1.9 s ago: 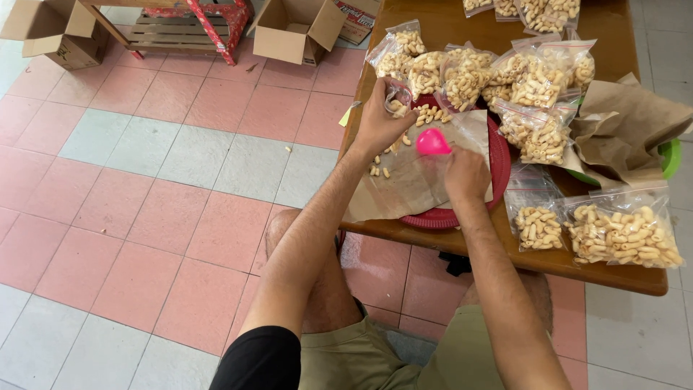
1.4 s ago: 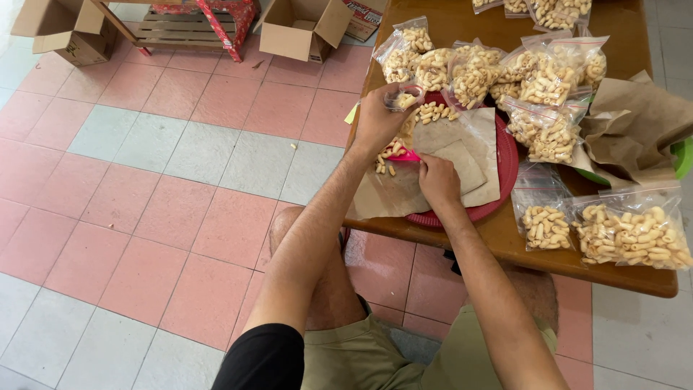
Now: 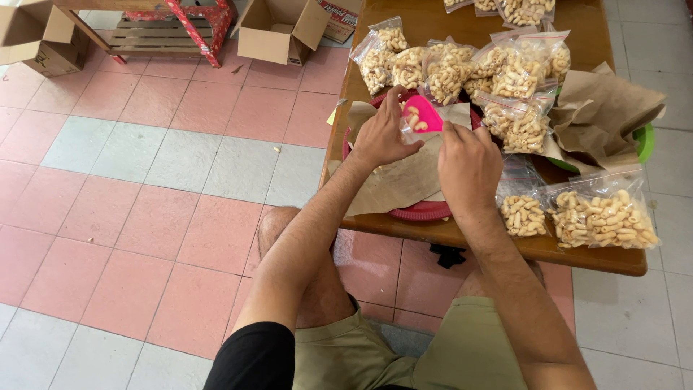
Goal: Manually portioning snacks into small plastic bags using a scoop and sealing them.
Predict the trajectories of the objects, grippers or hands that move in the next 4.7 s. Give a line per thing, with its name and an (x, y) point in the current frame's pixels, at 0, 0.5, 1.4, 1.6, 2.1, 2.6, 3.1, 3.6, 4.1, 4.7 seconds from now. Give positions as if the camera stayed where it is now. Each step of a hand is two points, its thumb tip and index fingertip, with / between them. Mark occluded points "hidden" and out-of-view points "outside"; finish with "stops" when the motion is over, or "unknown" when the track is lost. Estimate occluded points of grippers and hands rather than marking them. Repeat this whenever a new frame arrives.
pink plastic scoop: (423, 115) (426, 109) (436, 105) (421, 165) (395, 147) (427, 101) (418, 107) (441, 137) (488, 194) (488, 194)
small clear zip bag of snacks: (408, 132) (404, 129) (400, 128) (387, 111) (377, 108) (394, 120) (398, 123) (392, 115) (417, 142) (430, 144)
left hand: (424, 146)/(405, 89) (415, 146)/(399, 88) (413, 145)/(401, 102) (403, 121)/(388, 85) (395, 115)/(376, 78) (410, 137)/(392, 91) (412, 139)/(397, 91) (405, 125)/(393, 87) (446, 155)/(425, 101) (439, 162)/(433, 150)
right hand: (448, 138)/(444, 125) (450, 134)/(449, 120) (463, 131)/(461, 119) (443, 173)/(437, 168) (413, 152)/(406, 149) (457, 124)/(451, 110) (445, 131)/(441, 117) (468, 153)/(463, 147) (405, 181)/(444, 128) (417, 175)/(423, 149)

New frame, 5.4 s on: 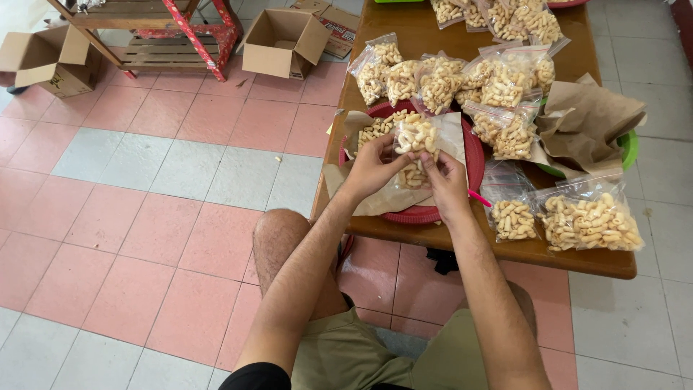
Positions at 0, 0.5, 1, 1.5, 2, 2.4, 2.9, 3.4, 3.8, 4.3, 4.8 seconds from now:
small clear zip bag of snacks: (415, 149) (415, 161) (414, 170) (415, 167) (411, 163) (413, 163) (420, 165) (418, 165) (420, 163) (423, 161) (449, 179)
left hand: (422, 156)/(416, 139) (417, 148)/(415, 145) (411, 144)/(414, 148) (403, 136)/(402, 135) (413, 145)/(414, 144) (415, 146)/(416, 146) (419, 150)/(422, 150) (422, 150)/(422, 146) (421, 144)/(421, 141) (419, 136)/(423, 135) (436, 148)/(438, 145)
right hand: (420, 153)/(414, 159) (420, 143)/(418, 155) (427, 148)/(428, 151) (440, 148)/(439, 145) (414, 151)/(417, 146) (418, 147)/(420, 149) (434, 147)/(438, 150) (434, 151)/(437, 150) (440, 150)/(444, 148) (453, 148)/(458, 149) (444, 183)/(460, 161)

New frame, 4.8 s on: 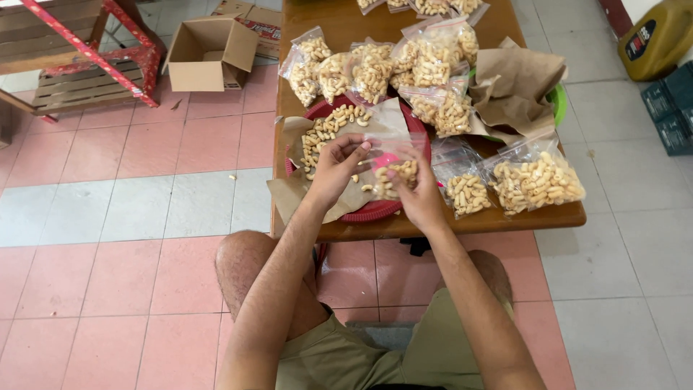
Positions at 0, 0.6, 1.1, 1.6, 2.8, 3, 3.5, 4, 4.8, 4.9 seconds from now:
small clear zip bag of snacks: (392, 170) (460, 180) (491, 191) (464, 187) (474, 172) (472, 173) (480, 165) stops
small clear zip bag: hidden hidden hidden hidden hidden hidden (456, 168) (459, 157) (377, 153) (370, 158)
left hand: (372, 141)/(375, 138) (340, 132)/(333, 119) (314, 127)/(309, 116) (311, 126)/(306, 116) (321, 132)/(317, 123) (321, 131)/(316, 121) (323, 131)/(318, 122) (330, 134)/(325, 125) (346, 140)/(348, 130) (345, 137)/(342, 127)
right hand: (390, 174)/(401, 149) (445, 192)/(469, 169) (436, 164)/(436, 149) (457, 205)/(473, 177) (465, 197)/(462, 192) (460, 198)/(460, 195) (472, 177)/(477, 178) (482, 165)/(489, 166) (407, 173)/(407, 175) (398, 175)/(401, 172)

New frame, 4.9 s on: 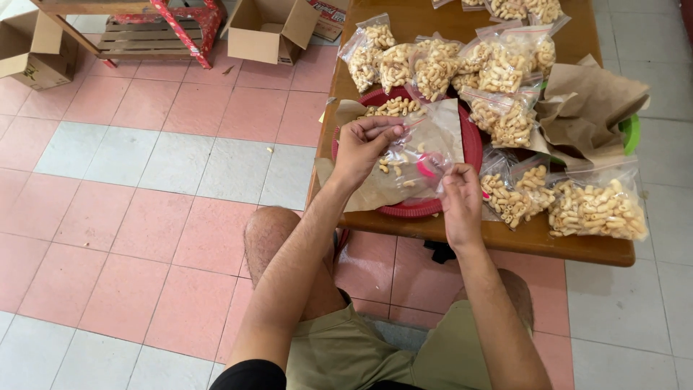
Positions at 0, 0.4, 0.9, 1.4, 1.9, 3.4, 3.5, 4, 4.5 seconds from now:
small clear zip bag: (424, 155) (399, 147) (404, 150) (411, 150) (397, 147) (393, 154) (392, 155) (396, 150) (385, 158)
left hand: (405, 130)/(403, 119) (412, 158)/(398, 139) (411, 163)/(401, 140) (410, 163)/(405, 140) (407, 157)/(401, 139) (383, 174)/(396, 159) (376, 170)/(380, 166) (363, 165)/(363, 154) (399, 179)/(408, 133)
right hand: (450, 177)/(454, 175) (414, 158)/(410, 147) (417, 165)/(421, 152) (411, 173)/(411, 161) (415, 164)/(411, 152) (410, 169)/(410, 166) (408, 172)/(412, 171) (412, 175)/(417, 173) (397, 179)/(393, 165)

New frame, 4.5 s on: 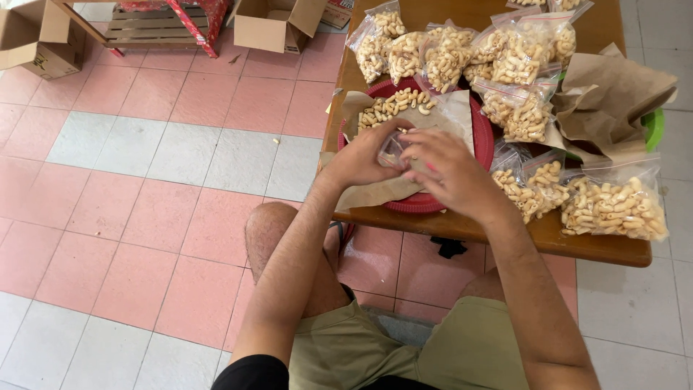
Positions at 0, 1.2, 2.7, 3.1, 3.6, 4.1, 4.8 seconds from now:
pink plastic scoop: (432, 168) (394, 136) (403, 141) (394, 119) (439, 134) (394, 176) (431, 157)
small clear zip bag: (392, 152) (351, 118) (385, 148) (380, 131) (354, 113) (367, 115) (371, 118)
left hand: (405, 174)/(416, 126) (384, 124)/(362, 110) (409, 156)/(408, 105) (392, 137)/(375, 81) (370, 98)/(357, 75) (390, 117)/(374, 83) (392, 124)/(389, 110)
right hand: (404, 174)/(399, 159) (419, 150)/(414, 145) (428, 142)/(427, 146) (431, 133)/(419, 118) (456, 144)/(458, 131) (423, 177)/(414, 169) (454, 165)/(451, 153)

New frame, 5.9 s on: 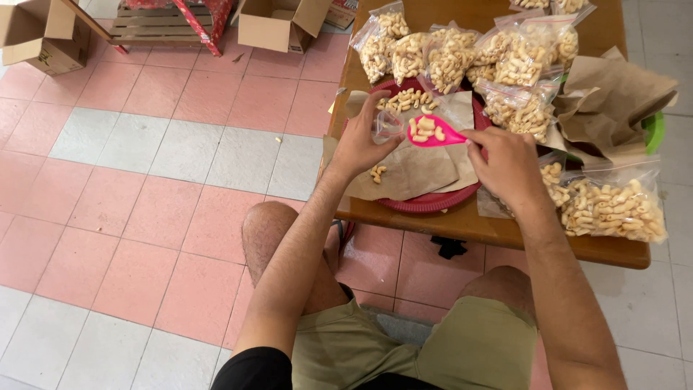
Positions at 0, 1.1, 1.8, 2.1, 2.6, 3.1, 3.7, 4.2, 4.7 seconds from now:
pink plastic scoop: (432, 131) (411, 180) (382, 137) (399, 116) (411, 105) (463, 122) (409, 121) (426, 97) (423, 94)
small clear zip bag: (388, 126) (359, 102) (348, 99) (362, 104) (394, 121) (376, 102) (368, 102) (387, 117) (401, 111)
left hand: (400, 141)/(391, 93) (375, 102)/(359, 81) (368, 98)/(348, 77) (386, 118)/(371, 88) (411, 137)/(394, 113) (391, 113)/(380, 84) (391, 105)/(372, 76) (406, 134)/(391, 103) (422, 132)/(405, 104)
right hand: (469, 147)/(459, 139) (438, 179)/(435, 179) (401, 139)/(396, 135) (421, 130)/(414, 125) (448, 125)/(441, 112) (482, 137)/(481, 138) (431, 130)/(423, 126) (460, 119)/(450, 108) (463, 120)/(453, 101)

